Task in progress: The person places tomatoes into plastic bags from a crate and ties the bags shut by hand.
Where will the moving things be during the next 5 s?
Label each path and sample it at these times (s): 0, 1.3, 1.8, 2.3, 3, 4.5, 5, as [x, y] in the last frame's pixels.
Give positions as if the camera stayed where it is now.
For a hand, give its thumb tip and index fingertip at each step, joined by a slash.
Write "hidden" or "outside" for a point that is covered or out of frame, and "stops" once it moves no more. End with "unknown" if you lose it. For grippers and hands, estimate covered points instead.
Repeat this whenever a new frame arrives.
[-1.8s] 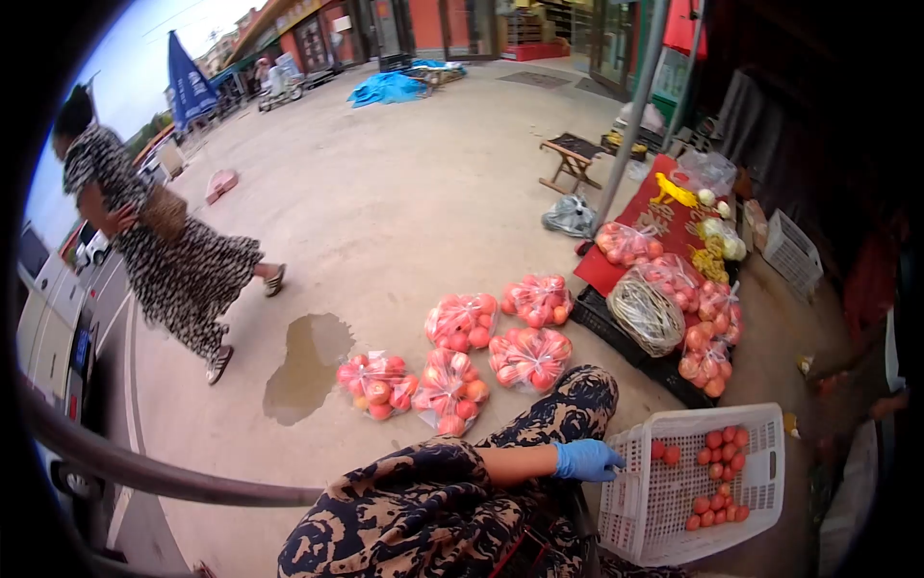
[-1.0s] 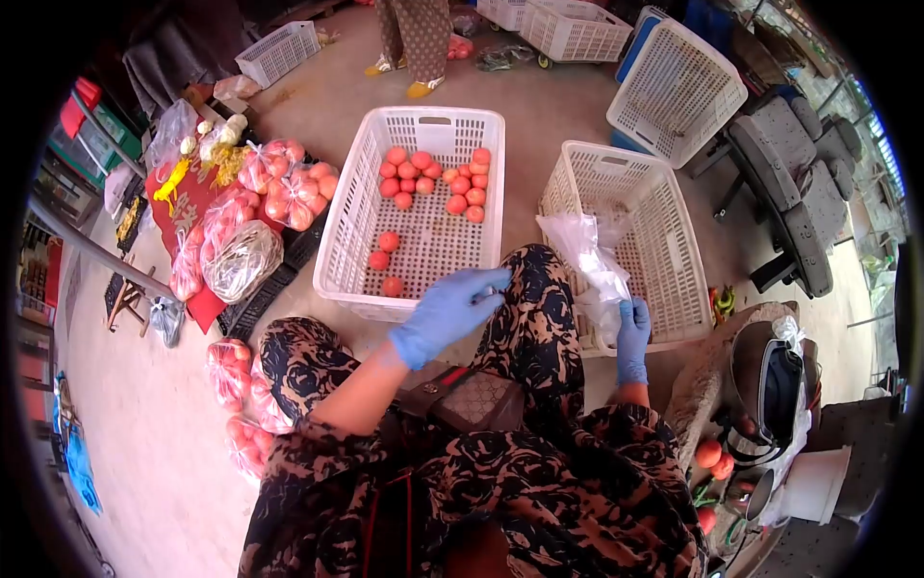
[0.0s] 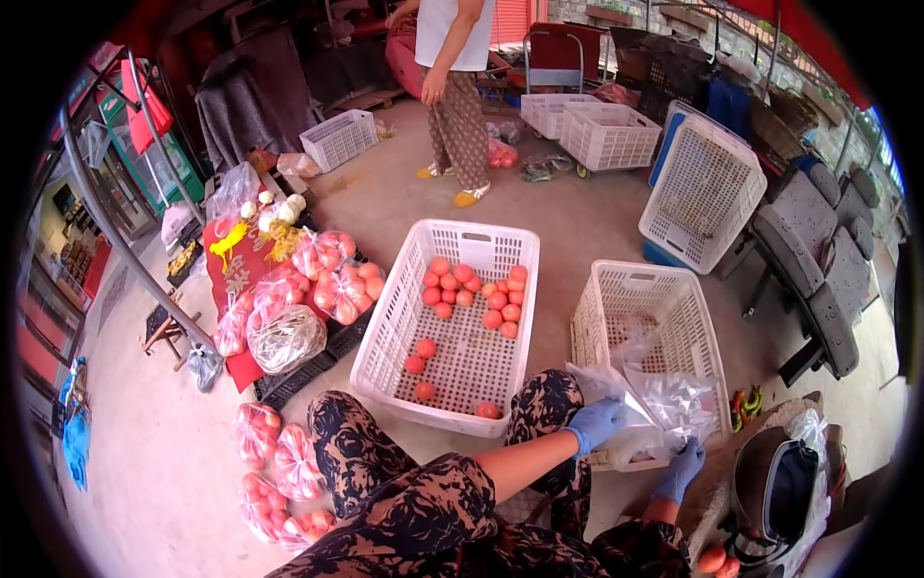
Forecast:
clear plastic bag: [657, 405] [643, 390] [389, 386] [330, 394] [319, 394] [398, 428] [390, 415]
left hand: [623, 417]/[619, 398] [588, 409]/[592, 401] [363, 389]/[372, 381] [297, 420]/[306, 416] [309, 424]/[321, 415] [350, 429]/[357, 429] [308, 432]/[313, 436]
right hand: [694, 437]/[690, 441] [672, 408]/[682, 406] [447, 369]/[448, 352] [406, 346]/[392, 357] [370, 406]/[360, 416] [389, 429]/[402, 427] [485, 349]/[472, 347]

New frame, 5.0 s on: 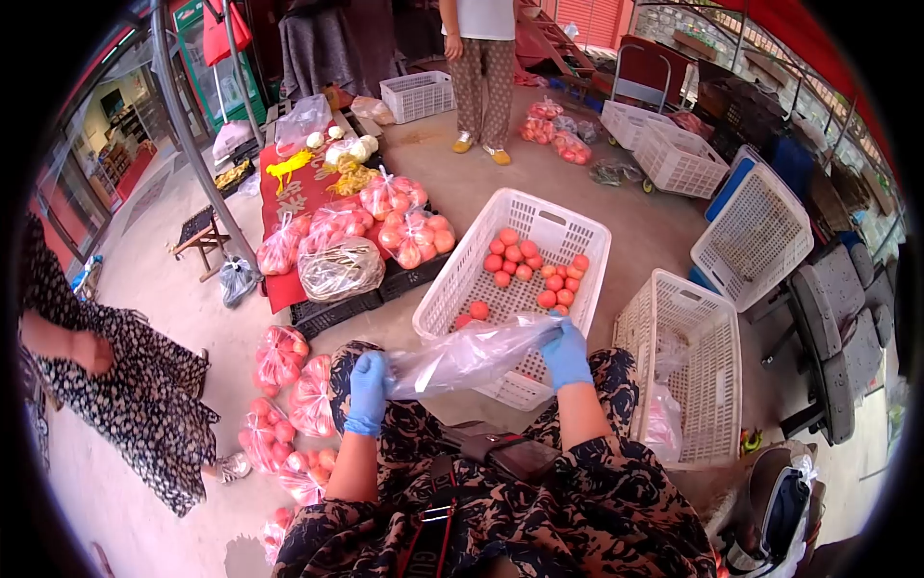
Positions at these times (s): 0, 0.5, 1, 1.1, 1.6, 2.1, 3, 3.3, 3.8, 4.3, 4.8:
clear plastic bag: [469, 355] [467, 349] [464, 386] [450, 385] [459, 384] [452, 386] [406, 245] [410, 243] [406, 258] [407, 253] [410, 244]
red tomato: [478, 338] [478, 338] [478, 338] [478, 338] [478, 338] [478, 338] [478, 338] [485, 361] [472, 341] [467, 352] [484, 317]
red tomato: [465, 321] [465, 321] [465, 321] [465, 321] [465, 321] [465, 321] [465, 321] [465, 321] [465, 321] [472, 328] [485, 306]
left hand: [381, 356]/[384, 361] [374, 363]/[359, 359] [416, 364]/[419, 345] [383, 364]/[382, 347] [357, 368]/[362, 364] [344, 376]/[359, 380] [350, 242]/[349, 231] [356, 245]/[351, 236] [345, 248]/[347, 249] [368, 252]/[371, 251] [375, 242]/[381, 244]
right hand: [567, 315]/[555, 310] [560, 306]/[552, 312] [472, 375]/[476, 366] [499, 363]/[498, 357] [548, 370]/[548, 359] [543, 374]/[552, 351] [520, 382]/[518, 376] [492, 371]/[485, 360] [478, 356]/[477, 344] [475, 358]/[468, 344] [488, 320]/[489, 321]

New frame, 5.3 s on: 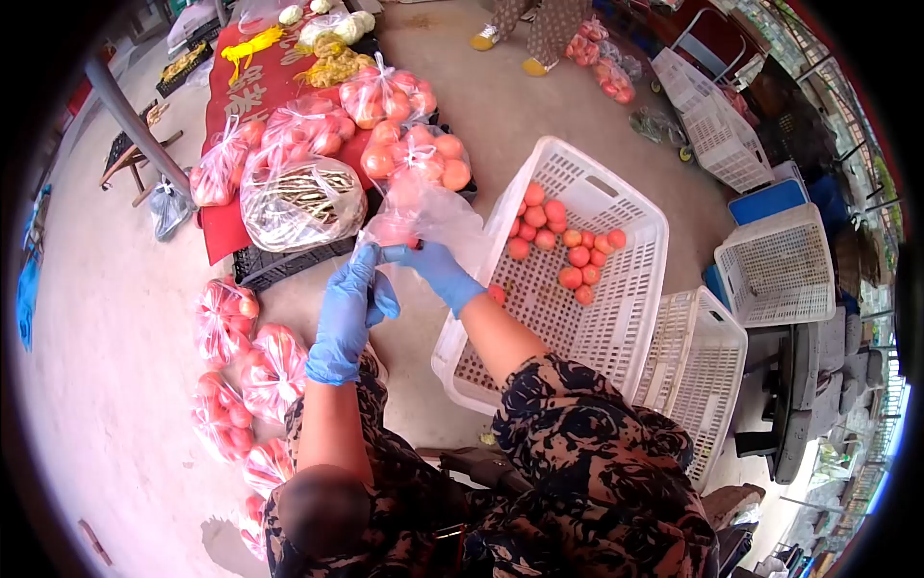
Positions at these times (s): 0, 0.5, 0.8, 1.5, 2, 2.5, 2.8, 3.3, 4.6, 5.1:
clear plastic bag: [422, 224] [394, 259] [366, 300] [425, 256] [441, 249] [445, 256] [430, 262] [425, 260] [471, 241] [441, 266]
red tomato: [387, 236] [376, 263] hidden hidden hidden hidden hidden hidden hidden hidden
red tomato: [407, 236] [392, 262] hidden hidden hidden hidden hidden hidden hidden hidden
red tomato: [495, 295] [495, 295] [495, 295] [504, 276] [509, 265] [541, 274] [486, 312] hidden hidden hidden
red tomato: [518, 249] [518, 249] [518, 249] [518, 249] [521, 240] [551, 249] [455, 278] hidden hidden hidden
red tomato: [554, 211] [554, 211] [554, 211] [554, 211] [554, 211] [554, 211] [554, 211] [554, 211] [578, 243] hidden
red tomato: [534, 195] [534, 195] [534, 195] [534, 195] [534, 195] [534, 195] [534, 195] [534, 195] [570, 231] hidden
left hand: [367, 245]/[400, 252] [329, 225]/[354, 223] [339, 256]/[347, 261] [367, 251]/[370, 241] [396, 257]/[399, 237] [400, 259]/[406, 235] [406, 249]/[407, 238] [412, 269]/[414, 264] [434, 241]/[436, 238] [466, 276]/[472, 285]
right hand: [395, 252]/[394, 235] [436, 243]/[437, 246] [475, 224]/[472, 213] [490, 293]/[492, 282] [507, 244]/[524, 242] [564, 251]/[535, 252] [465, 277]/[442, 294] [366, 285]/[365, 287] [590, 240]/[575, 233] [365, 302]/[360, 297]

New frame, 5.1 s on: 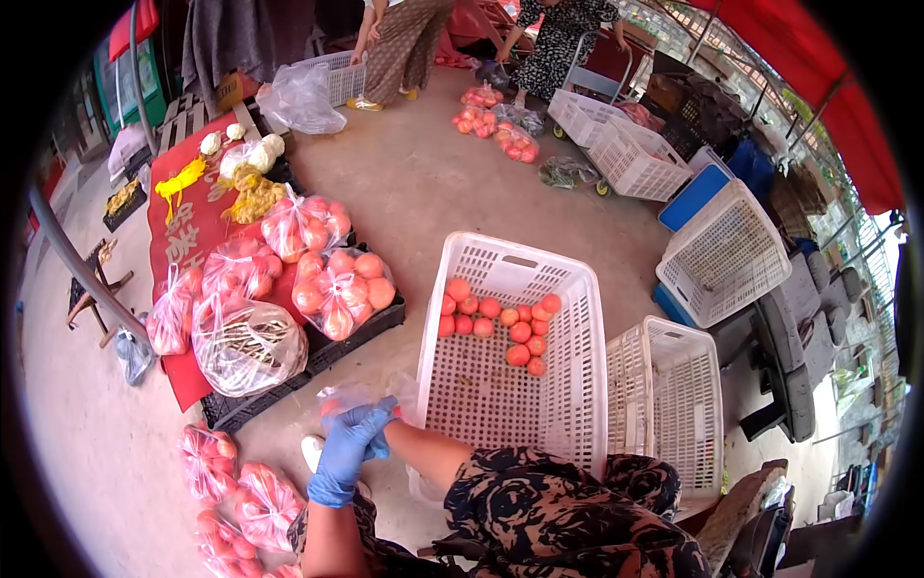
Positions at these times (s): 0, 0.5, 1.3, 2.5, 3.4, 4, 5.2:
clear plastic bag: [361, 405] [362, 417] [383, 366] [358, 417] [376, 387] [376, 406] [348, 424]
red tomato: [448, 305] [448, 305] [445, 301] [326, 427] hidden hidden hidden
red tomato: [445, 327] [445, 327] [445, 327] [445, 327] [444, 314] [469, 385] [326, 426]
red tomato: [463, 324] [463, 324] [463, 324] [463, 324] [464, 315] [468, 396] [323, 441]
left hand: [382, 409]/[394, 413] [336, 399]/[347, 404] [340, 371]/[345, 371] [310, 401]/[325, 410] [336, 392]/[340, 388] [332, 401]/[340, 401] [304, 420]/[307, 422]
right hand: [320, 436]/[316, 431] [381, 413]/[373, 415] [446, 316]/[448, 297] [329, 424]/[338, 419] [436, 320]/[457, 314] [479, 385]/[464, 386] [328, 409]/[327, 421]

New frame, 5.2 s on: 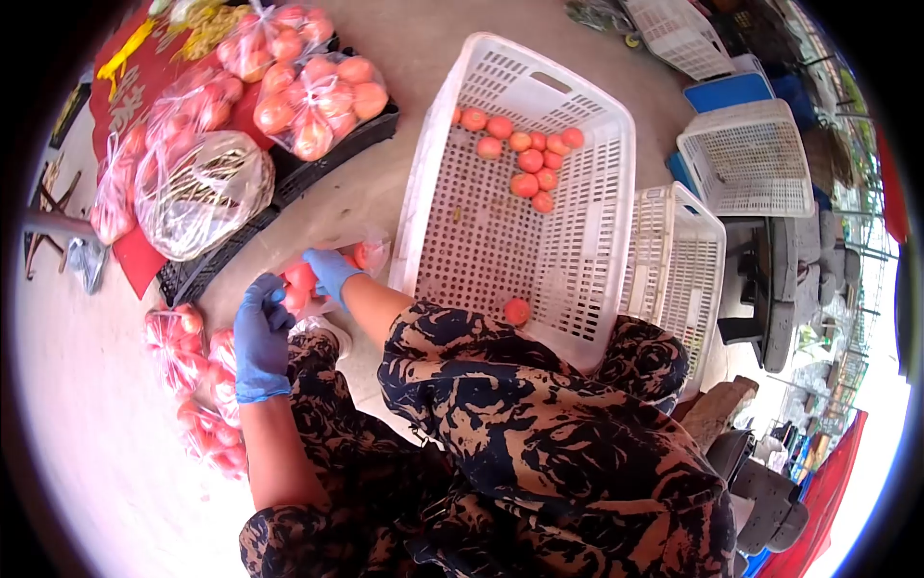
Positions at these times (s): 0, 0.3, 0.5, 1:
clear plastic bag: [329, 275] [346, 264] [353, 252] [368, 225]
left hand: [269, 279]/[272, 281] [284, 276]/[290, 273] [276, 261]/[287, 260] [309, 225]/[316, 227]
right hand: [300, 254]/[300, 268] [388, 214]/[373, 213] [503, 177]/[505, 165] [534, 191]/[524, 166]

